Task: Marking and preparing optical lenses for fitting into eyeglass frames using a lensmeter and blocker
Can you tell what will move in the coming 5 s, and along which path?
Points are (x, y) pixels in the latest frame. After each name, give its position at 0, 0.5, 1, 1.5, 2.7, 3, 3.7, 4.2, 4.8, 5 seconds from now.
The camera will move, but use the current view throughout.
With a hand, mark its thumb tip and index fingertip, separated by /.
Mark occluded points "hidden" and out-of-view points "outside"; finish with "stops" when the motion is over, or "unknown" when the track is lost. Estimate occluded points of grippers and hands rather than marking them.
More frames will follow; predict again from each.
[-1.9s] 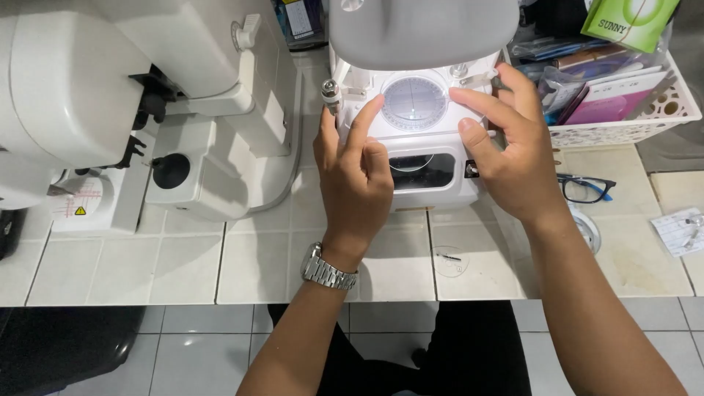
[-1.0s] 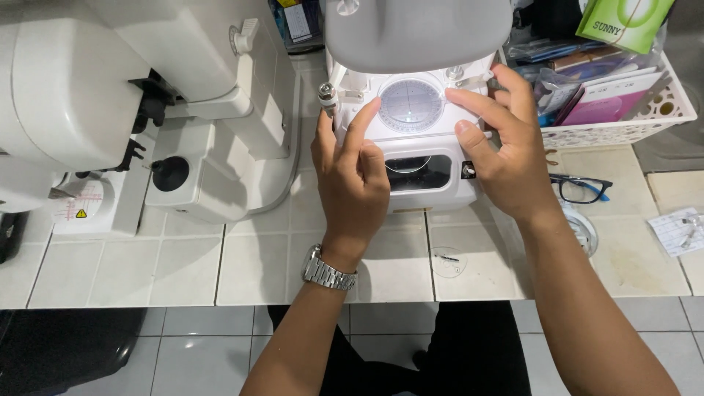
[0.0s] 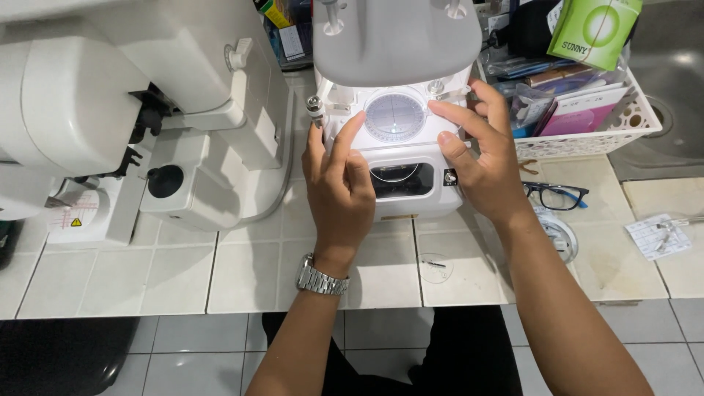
right hand: (446, 137)/(435, 111) (447, 137)/(435, 110) (445, 138)/(435, 111) (446, 137)/(434, 111) (445, 137)/(434, 112) (445, 136)/(434, 111) (445, 137)/(434, 110) (445, 137)/(434, 111) (430, 150)/(421, 133) (400, 155)/(389, 101)

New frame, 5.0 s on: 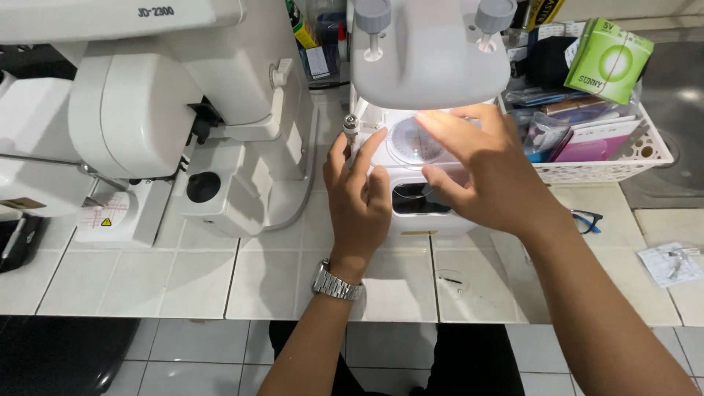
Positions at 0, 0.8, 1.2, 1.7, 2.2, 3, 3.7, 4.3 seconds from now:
right hand: (428, 170)/(420, 120) (417, 150)/(449, 132) (468, 150)/(454, 129) (472, 157)/(463, 131) (469, 154)/(461, 131) stops

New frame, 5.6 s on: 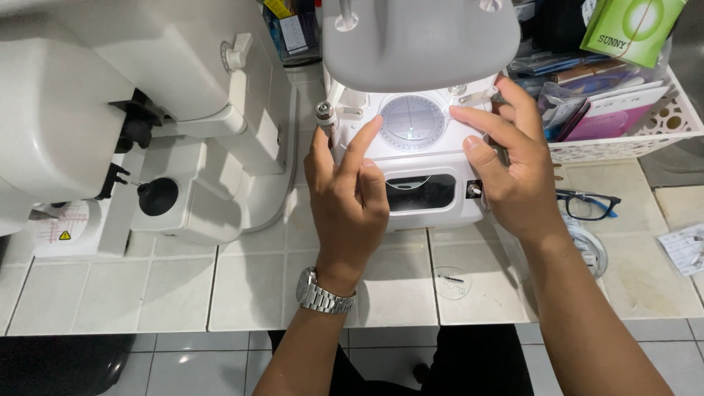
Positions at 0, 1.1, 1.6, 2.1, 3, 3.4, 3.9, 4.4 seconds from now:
left hand: (360, 166)/(376, 124) (360, 166)/(377, 122) (359, 164)/(376, 123) (359, 164)/(376, 124) (361, 166)/(377, 124) (363, 201)/(343, 148) (551, 250)/(584, 211) (562, 226)/(558, 204)
right hand: (473, 143)/(456, 115) (474, 141)/(455, 117) (473, 143)/(454, 116) (472, 142)/(455, 115) (474, 141)/(457, 114) (616, 175)/(594, 146) (666, 290)/(659, 238) outside

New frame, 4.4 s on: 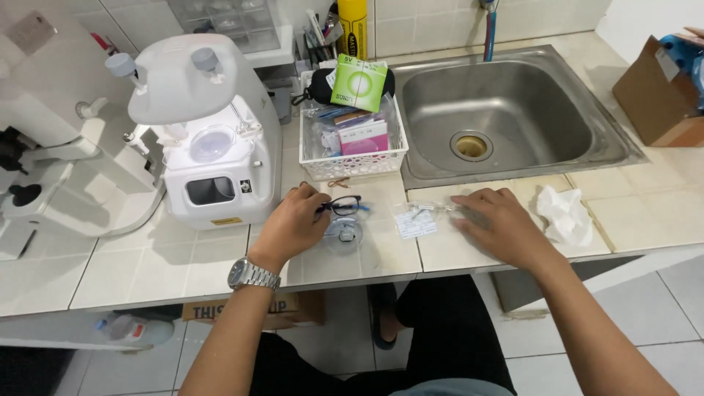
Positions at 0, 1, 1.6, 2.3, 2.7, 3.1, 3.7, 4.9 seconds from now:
pink lens envelopes: (364, 139) (364, 139) (364, 139) (364, 139) (364, 139) (354, 132) (505, 122) (689, 197)
clear plastic bag with paper label: (332, 137) (332, 137) hidden hidden hidden (342, 123) (426, 143) (522, 192)
purple eyeglasses: hidden hidden hidden hidden hidden hidden (452, 139) (545, 192)
crumpled white tissue: (564, 215) (623, 196) (639, 198) (658, 199) stops
left hand: (326, 215)/(329, 201) (417, 207)/(406, 175) (340, 107)/(335, 100) (330, 101)/(318, 92) (354, 145)/(349, 130) (340, 125)/(347, 115) (406, 138)/(411, 121) (494, 185)/(487, 170)
right hand: (460, 224)/(454, 202) (623, 200)/(614, 182) unknown

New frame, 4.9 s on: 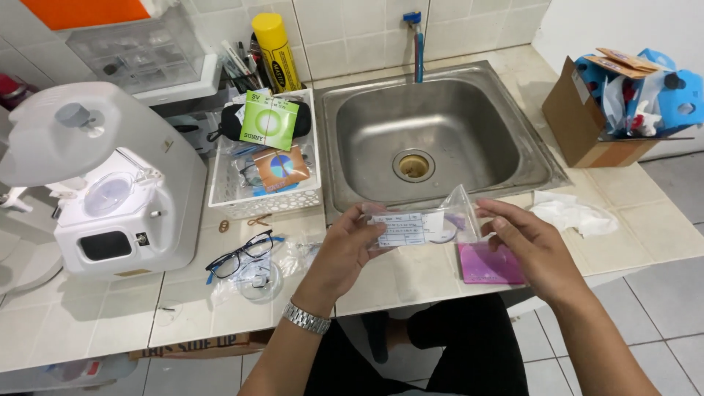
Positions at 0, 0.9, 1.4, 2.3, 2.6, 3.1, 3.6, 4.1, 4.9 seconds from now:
clear plastic bag with paper label: (420, 227) (436, 232) (448, 231) (452, 225) (450, 227) (458, 240) (459, 240) (457, 243) (447, 225)
purple eyeglasses: (438, 228) (458, 230) (466, 231) (483, 223) (496, 221) (501, 232) (486, 229) (503, 233) (544, 220)
left hand: (384, 224)/(384, 206) (390, 220)/(388, 214) (402, 217)/(409, 224) (403, 224)/(406, 222) (406, 233)/(405, 219) (422, 240)/(422, 242) (424, 246)/(421, 252) (428, 239)/(433, 236) (413, 226)/(422, 222)
right hand: (495, 220)/(481, 201) (503, 213)/(494, 222) (498, 244)/(492, 223) (513, 218)/(503, 212) (534, 216)/(527, 210) (545, 231)/(530, 220) (525, 251)/(512, 244) (536, 231)/(526, 223) (592, 224)/(587, 222)

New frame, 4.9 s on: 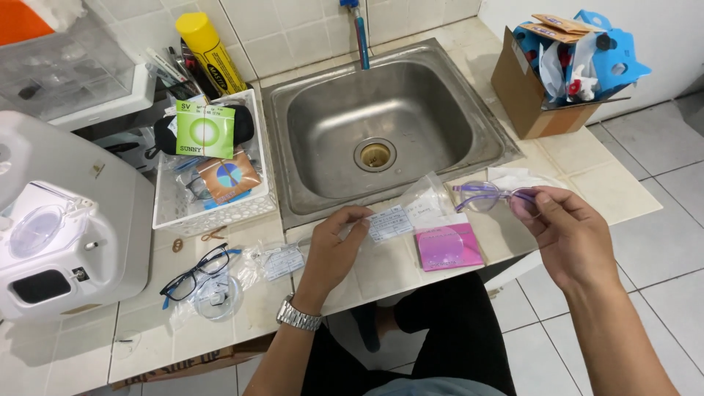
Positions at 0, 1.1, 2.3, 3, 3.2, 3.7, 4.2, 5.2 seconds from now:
clear plastic bag with paper label: (405, 213) (425, 202) (425, 202) (425, 202) (425, 202) hidden hidden hidden
purple eyeglasses: (495, 198) (454, 221) (302, 311) (216, 378) outside outside outside outside
left hand: (364, 221)/(374, 216) (400, 212)/(418, 209) (256, 319)/(277, 315) (159, 378)/(198, 370) outside outside outside outside
right hand: (540, 197)/(535, 196) (502, 217)/(492, 227) (459, 277)/(448, 255) outside outside outside outside outside

